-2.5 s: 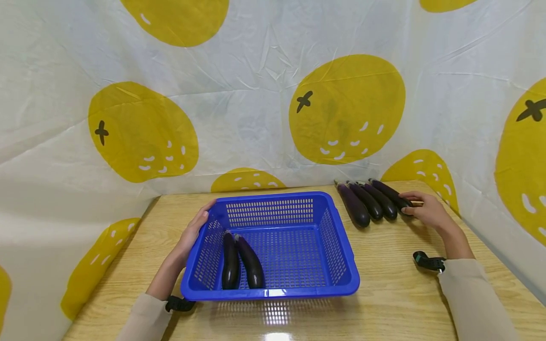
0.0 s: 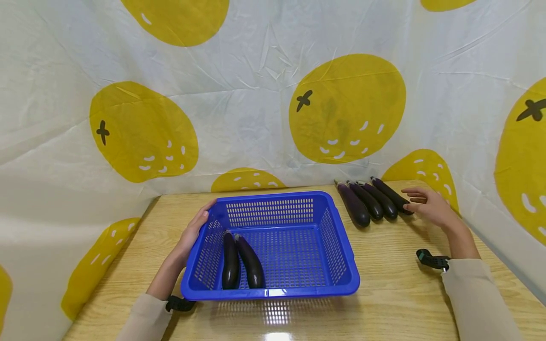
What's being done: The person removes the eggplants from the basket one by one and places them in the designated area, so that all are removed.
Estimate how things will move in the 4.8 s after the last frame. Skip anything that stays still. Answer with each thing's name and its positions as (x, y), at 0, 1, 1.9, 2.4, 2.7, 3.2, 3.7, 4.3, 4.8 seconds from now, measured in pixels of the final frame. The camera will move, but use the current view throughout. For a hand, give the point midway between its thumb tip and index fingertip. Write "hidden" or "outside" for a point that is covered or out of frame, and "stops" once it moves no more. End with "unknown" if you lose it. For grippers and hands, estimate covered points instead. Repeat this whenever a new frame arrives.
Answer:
right hand: (410, 198) (383, 180) (349, 187) (316, 184) (292, 187) (262, 207) (251, 237) (251, 258) (251, 260)

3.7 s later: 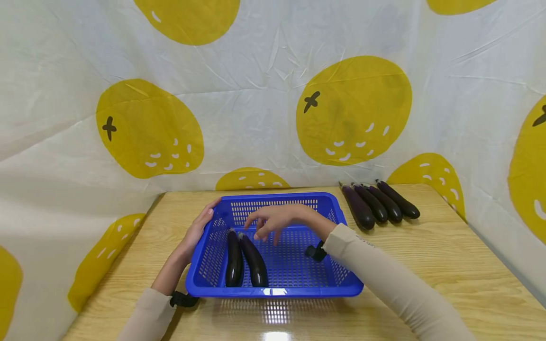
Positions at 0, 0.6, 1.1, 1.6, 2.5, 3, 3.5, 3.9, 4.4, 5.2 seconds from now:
purple eggplant with pale stem: (254, 260) (256, 262) (257, 262) (266, 254) (267, 252) (267, 250) (266, 240) (269, 233) (274, 227) (293, 218)
right hand: (254, 236) (253, 258) (254, 260) (261, 254) (265, 259) (265, 255) (267, 249) (269, 241) (274, 236) (295, 226)

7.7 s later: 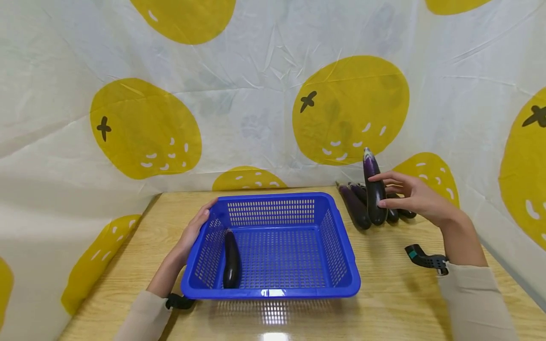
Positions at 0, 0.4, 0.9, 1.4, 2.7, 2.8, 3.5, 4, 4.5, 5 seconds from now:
purple eggplant with pale stem: (375, 188) (379, 187) (383, 186) (389, 183) (417, 180) (418, 181) (425, 186) (421, 196) (412, 201) (411, 199)
right hand: (381, 191) (384, 191) (388, 190) (394, 188) (417, 187) (418, 187) (433, 189) (432, 197) (429, 203) (429, 207)

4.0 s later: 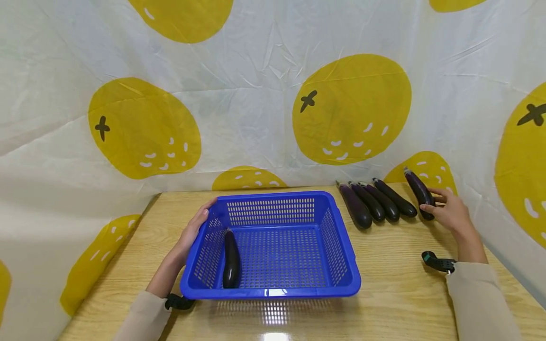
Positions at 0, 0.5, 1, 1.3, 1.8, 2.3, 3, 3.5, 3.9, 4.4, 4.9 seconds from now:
purple eggplant with pale stem: (422, 194) (413, 199) stops
right hand: (433, 196) (429, 202) (430, 205) (428, 205) (429, 207) (429, 207) (427, 206) (428, 201) (420, 187) (398, 173) (375, 170)

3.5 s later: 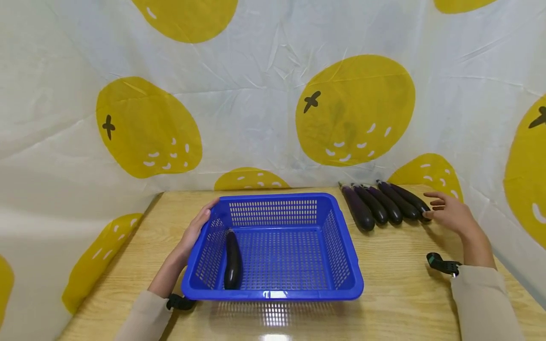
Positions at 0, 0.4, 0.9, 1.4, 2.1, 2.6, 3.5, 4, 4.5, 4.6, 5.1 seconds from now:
right hand: (432, 204) (424, 190) (402, 174) (379, 172) (306, 174) (270, 194) (244, 232) (234, 246) (232, 252) (231, 254) (230, 258)

